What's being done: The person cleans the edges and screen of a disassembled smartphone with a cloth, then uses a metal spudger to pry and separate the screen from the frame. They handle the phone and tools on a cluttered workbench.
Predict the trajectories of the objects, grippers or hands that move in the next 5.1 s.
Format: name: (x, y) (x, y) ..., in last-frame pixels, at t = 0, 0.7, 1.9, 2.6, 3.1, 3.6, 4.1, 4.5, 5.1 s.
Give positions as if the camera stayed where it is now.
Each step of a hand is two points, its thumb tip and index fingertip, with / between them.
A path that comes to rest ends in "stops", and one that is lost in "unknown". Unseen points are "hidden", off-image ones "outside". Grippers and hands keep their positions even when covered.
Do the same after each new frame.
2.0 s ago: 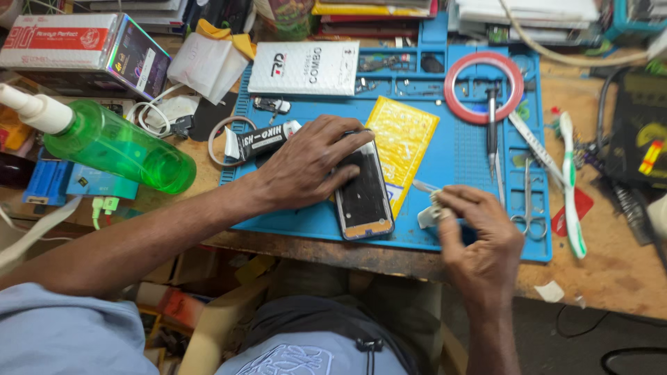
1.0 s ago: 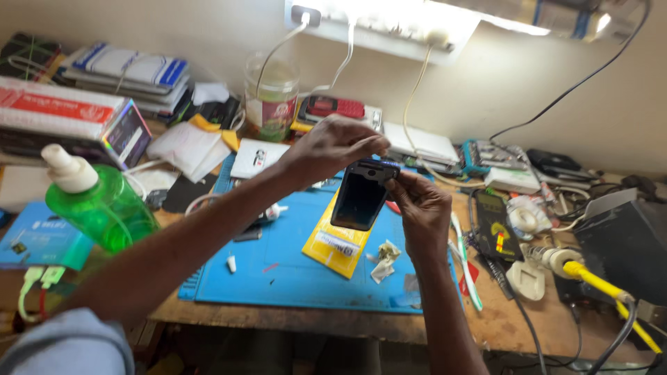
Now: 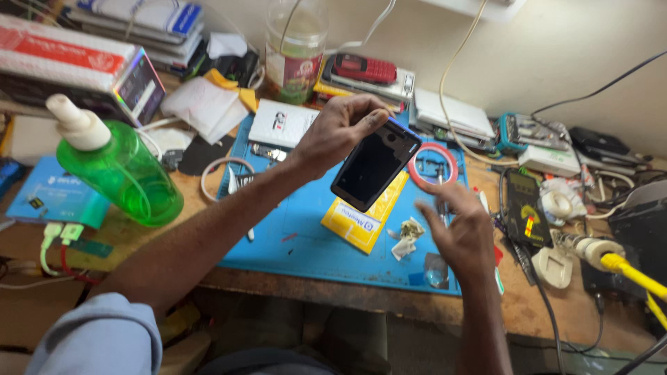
disassembled smartphone: (375, 165) (358, 201) (358, 197) (361, 227) stops
small crumpled off-white cloth: (406, 239) (417, 189) (415, 202) (400, 194) (393, 213) (377, 189) (385, 207) (381, 196) (377, 194)
left hand: (385, 119)/(390, 126) (392, 178)/(396, 169) (389, 182)/(392, 175) (401, 219)/(414, 187) (388, 208)/(393, 192) (386, 203)/(388, 201) (387, 205)/(386, 203) (387, 205)/(387, 204) (386, 206)/(391, 201)
right hand: (418, 206)/(427, 187) (418, 185)/(416, 178) (417, 197)/(416, 194) (402, 185)/(402, 190) (403, 204)/(404, 200) (388, 181)/(392, 181) (395, 196)/(397, 197) (393, 187)/(397, 190) (387, 183)/(391, 183)

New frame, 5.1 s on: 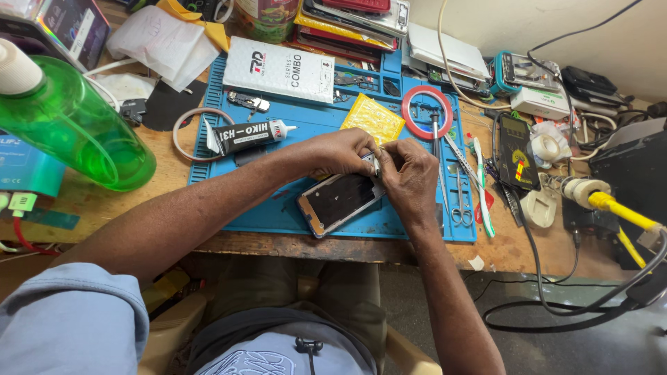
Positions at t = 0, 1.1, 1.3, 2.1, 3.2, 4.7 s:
disassembled smartphone: (343, 197) (344, 200) (341, 197) (364, 173) (351, 173) (357, 179)
small crumpled off-white cloth: (374, 164) (376, 169) (376, 174) (418, 191) (354, 136) (353, 140)
left hand: (375, 175)/(379, 169) (376, 177)/(373, 174) (375, 175)/(376, 171) (356, 138)/(364, 118) (351, 151)/(341, 128) (350, 156)/(340, 128)
right hand: (380, 151)/(384, 150) (384, 154)/(388, 158) (382, 160)/(388, 161) (424, 183)/(422, 184) (363, 124)/(370, 127) (363, 131)/(369, 133)

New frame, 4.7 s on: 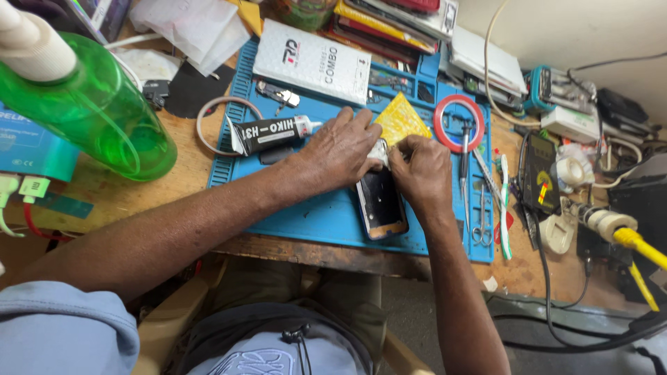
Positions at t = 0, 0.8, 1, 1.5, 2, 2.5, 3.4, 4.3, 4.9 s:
disassembled smartphone: (379, 195) (380, 193) (381, 193) (381, 198) (381, 197) (382, 196) (371, 188) (367, 193) (410, 158)
small crumpled off-white cloth: (380, 153) (435, 148) (410, 158) (383, 156) (379, 156) (435, 182) (399, 192) (432, 188) hidden
left hand: (375, 169)/(369, 139) (377, 174)/(369, 141) (377, 173)/(372, 137) (379, 174)/(375, 138) (378, 175)/(374, 141) (376, 173)/(383, 140) (371, 189)/(384, 170) (374, 190)/(377, 161) (401, 148)/(403, 138)
right hand: (393, 146)/(398, 148) (440, 138)/(441, 131) (416, 159)/(415, 147) (394, 159)/(398, 155) (390, 146)/(393, 145) (444, 182)/(443, 173) (397, 187)/(397, 186) (428, 192)/(431, 179) (428, 181)/(425, 155)

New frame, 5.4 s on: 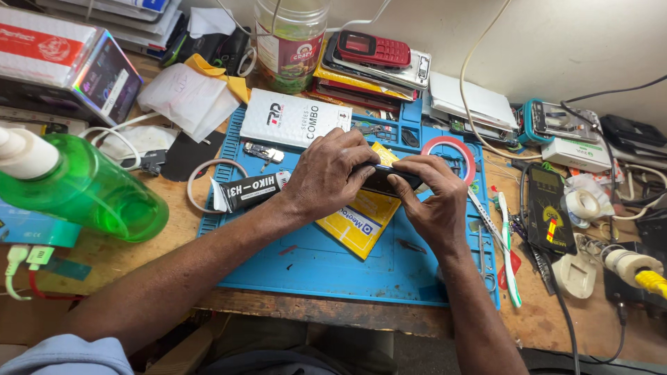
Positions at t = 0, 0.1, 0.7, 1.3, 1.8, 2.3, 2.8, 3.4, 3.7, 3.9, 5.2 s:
disassembled smartphone: (384, 178) (382, 177) (375, 177) (375, 177) (373, 176) (374, 176) (375, 176) (379, 178) (378, 180) (380, 181) (378, 193)
left hand: (372, 172)/(372, 163) (371, 172)/(371, 163) (370, 172)/(371, 162) (372, 166)/(368, 163) (372, 165)/(371, 162) (372, 166)/(370, 162) (368, 170)/(369, 163) (381, 171)/(376, 167) (381, 173)/(375, 169) (382, 174)/(376, 169) (385, 176)/(387, 168)
right hand: (391, 178)/(398, 164) (390, 176)/(395, 163) (384, 173)/(388, 164) (385, 171)/(385, 162) (380, 170)/(384, 163) (383, 170)/(383, 163) (393, 174)/(395, 163) (388, 175)/(391, 163) (398, 178)/(400, 168) (404, 178)/(406, 169) (424, 258)/(425, 243)

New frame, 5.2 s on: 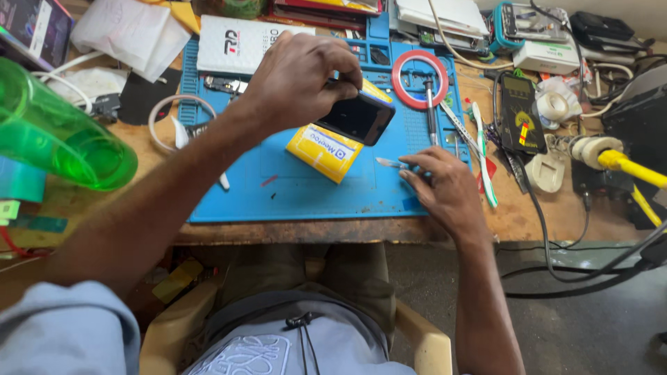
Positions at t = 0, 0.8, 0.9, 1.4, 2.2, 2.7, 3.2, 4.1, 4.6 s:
disassembled smartphone: (349, 112) (333, 146) (334, 152) (321, 149) stops
small crumpled off-white cloth: hidden (423, 107) (435, 148) (363, 184) (369, 178) (350, 178) (348, 162) (347, 159) (343, 155)
left hand: (353, 92)/(355, 84) (349, 137)/(355, 128) (353, 139)/(366, 123) (356, 183)/(356, 176) (333, 202)/(349, 159) (332, 201)/(346, 157) (332, 199)/(345, 156) (331, 199)/(342, 157) (330, 199)/(344, 163)
right hand: (404, 178)/(405, 163) (423, 122)/(424, 105) (440, 153)/(436, 138) (367, 188)/(366, 170) (374, 181)/(372, 170) (355, 200)/(348, 175) (356, 198)/(345, 169) (365, 181)/(347, 155) (358, 174)/(343, 153)

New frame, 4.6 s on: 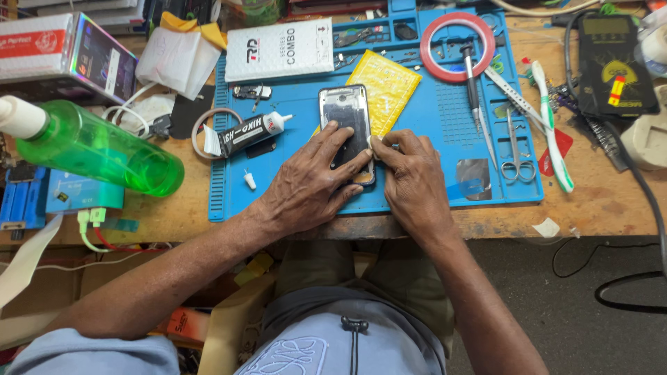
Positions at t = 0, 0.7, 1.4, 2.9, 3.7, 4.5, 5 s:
disassembled smartphone: (347, 135) (351, 135) (348, 145) (365, 147) stops
small crumpled off-white cloth: (372, 143) (395, 163) (373, 137) (384, 143) (384, 143) (398, 146) (385, 161)
left hand: (359, 190)/(370, 151) (340, 198)/(371, 129) (348, 208)/(357, 124) (348, 177)/(343, 99) (349, 176)/(342, 99) (362, 161)/(365, 128) (352, 135)/(360, 142)
right hand: (390, 162)/(372, 140) (404, 166)/(404, 161) (376, 140)/(380, 137) (389, 141)/(391, 138) (385, 137)/(393, 134) (403, 143)/(404, 140) (407, 178)/(409, 171)

